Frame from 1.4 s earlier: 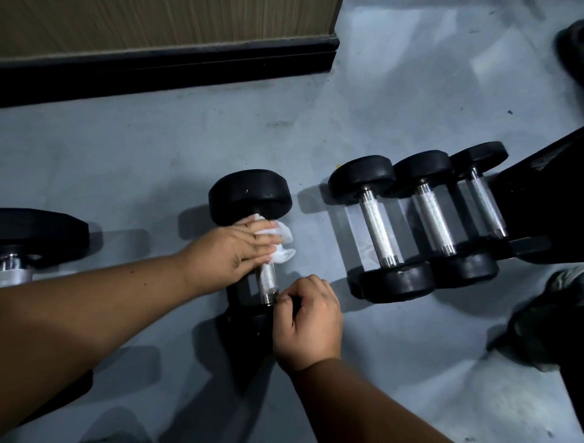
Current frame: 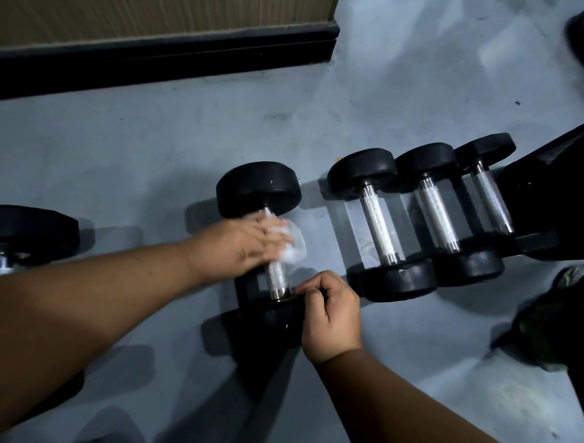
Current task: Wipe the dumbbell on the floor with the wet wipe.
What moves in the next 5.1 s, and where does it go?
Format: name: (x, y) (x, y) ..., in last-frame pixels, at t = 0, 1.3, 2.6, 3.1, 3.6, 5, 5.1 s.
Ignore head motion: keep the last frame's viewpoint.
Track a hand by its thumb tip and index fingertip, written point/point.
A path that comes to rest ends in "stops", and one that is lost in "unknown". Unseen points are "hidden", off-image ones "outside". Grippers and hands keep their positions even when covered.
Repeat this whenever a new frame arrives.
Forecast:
white wet wipe: (289, 244) (291, 247) (285, 226) (302, 257) (310, 260) (304, 226) (309, 247)
round black dumbbell with chrome handle: (274, 259) (276, 256) (273, 253) (275, 246) (283, 244) (290, 251) (288, 250)
left hand: (275, 255)/(287, 246) (285, 268)/(293, 259) (269, 246)/(279, 237) (282, 274)/(294, 268) (291, 285)/(308, 279) (296, 255)/(305, 247) (299, 273)/(311, 267)
right hand: (316, 287)/(304, 294) (319, 285)/(305, 293) (270, 300)/(279, 309) (271, 287)/(284, 302) (300, 289)/(303, 298) (313, 288)/(310, 294) (313, 288)/(311, 295)

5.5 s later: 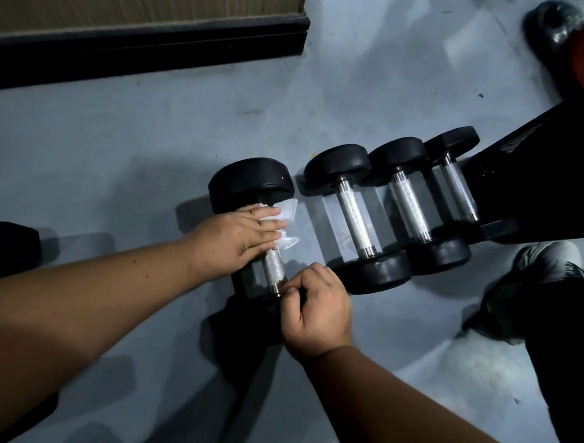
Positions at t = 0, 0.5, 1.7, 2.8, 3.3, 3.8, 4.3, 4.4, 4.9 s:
white wet wipe: (285, 224) (283, 222) (282, 229) (284, 245) (283, 231) (284, 229) (289, 253) (284, 230) (285, 230)
left hand: (274, 243)/(279, 236) (267, 243)/(277, 232) (248, 263)/(267, 238) (276, 269)/(289, 246) (276, 246)/(285, 238) (280, 244)/(284, 236) (279, 261)/(289, 254) (277, 241)/(284, 234) (280, 246)/(287, 240)
right hand: (294, 286)/(291, 292) (297, 286)/(292, 292) (303, 284)/(295, 289) stops

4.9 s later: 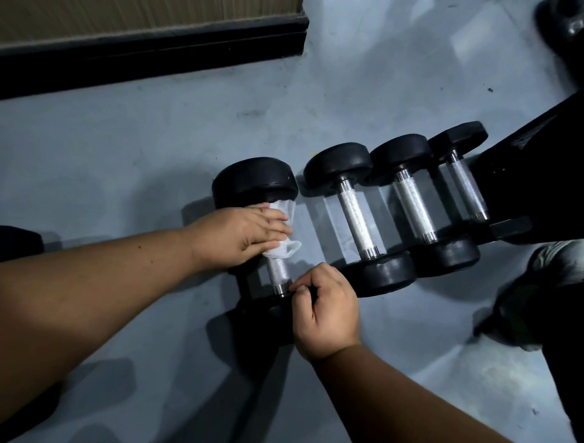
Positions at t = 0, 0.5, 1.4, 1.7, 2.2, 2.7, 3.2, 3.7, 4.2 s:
white wet wipe: (284, 230) (290, 250) (298, 250) (289, 233) (287, 232) (295, 242) (304, 249) (306, 249) (289, 240)
round black dumbbell with chrome handle: (276, 251) (274, 251) (278, 248) (283, 250) (282, 254) (285, 247) stops
left hand: (278, 246)/(287, 241) (281, 263)/(290, 257) (290, 280)/(302, 272) (286, 247)/(294, 241) (287, 253)/(294, 245) (288, 258)/(297, 250) (283, 280)/(303, 274) (284, 283)/(308, 282) (281, 264)/(296, 260)
right hand: (305, 284)/(298, 290) (306, 284)/(299, 290) (319, 280)/(306, 286) (323, 279)/(307, 287) (265, 293)/(279, 307) (269, 296)/(288, 297) (282, 289)/(295, 293) (293, 287)/(310, 290) (292, 291)/(310, 289)

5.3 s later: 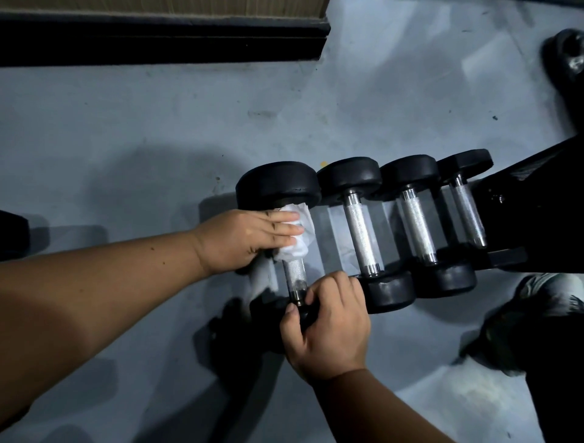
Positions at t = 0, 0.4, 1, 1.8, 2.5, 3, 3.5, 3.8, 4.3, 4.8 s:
white wet wipe: (295, 232) (301, 268) (303, 261) (298, 236) (302, 274) (304, 268) (300, 257) (266, 271) (24, 334) outside
left hand: (265, 231)/(292, 238) (288, 278)/(303, 278) (282, 270)/(304, 271) (272, 243)/(299, 246) (283, 289)/(302, 287) (288, 276)/(302, 276) (279, 271)/(302, 273) (228, 277)/(254, 281) outside/(4, 353) outside
right hand: (294, 303)/(313, 304) (294, 303)/(313, 305) (293, 303)/(314, 305) (294, 304)/(315, 306) (296, 302)/(317, 305) (296, 305)/(317, 305) (297, 305)/(317, 303) (301, 302)/(321, 302) (295, 308)/(308, 309) outside

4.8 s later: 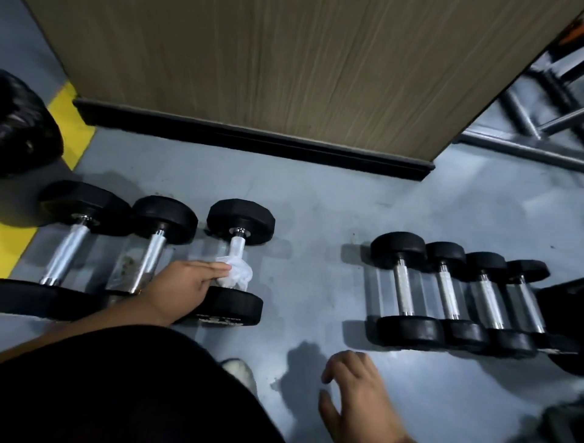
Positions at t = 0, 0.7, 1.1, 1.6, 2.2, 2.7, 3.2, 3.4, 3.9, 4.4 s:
white wet wipe: (235, 272) (236, 271) (236, 266) (269, 268) (280, 273) (274, 270) (275, 291) (287, 288) (250, 264) (262, 245)
faceted black dumbbell with chrome handle: (235, 262) (235, 262) (235, 262) (251, 264) (251, 266) stops
left hand: (204, 279)/(227, 275) (205, 281)/(228, 273) (206, 277)/(227, 269) (248, 281)/(267, 274) (252, 278)/(274, 275) (260, 271)/(261, 269) (270, 284)/(281, 281) (281, 287)/(279, 278) (243, 267)/(257, 255) (250, 245)/(257, 240)
right hand: (324, 400)/(327, 386) (253, 332)/(257, 304) (239, 303)/(244, 294) (253, 298)/(247, 295) (260, 280)/(255, 292) (258, 284)/(257, 293) (255, 287)/(257, 290) (256, 286)/(258, 293) stops

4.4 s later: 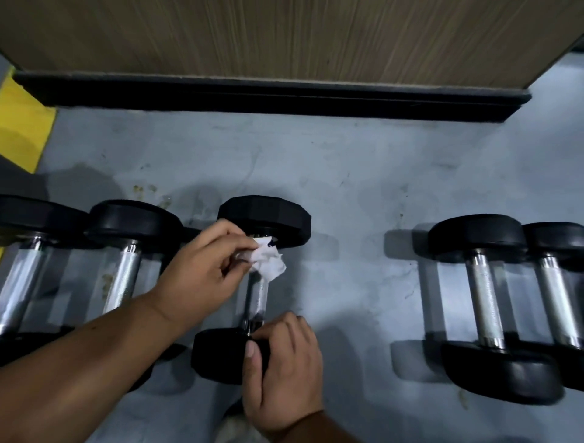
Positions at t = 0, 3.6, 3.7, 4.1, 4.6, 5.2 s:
white wet wipe: (264, 259) hidden hidden hidden hidden (269, 281)

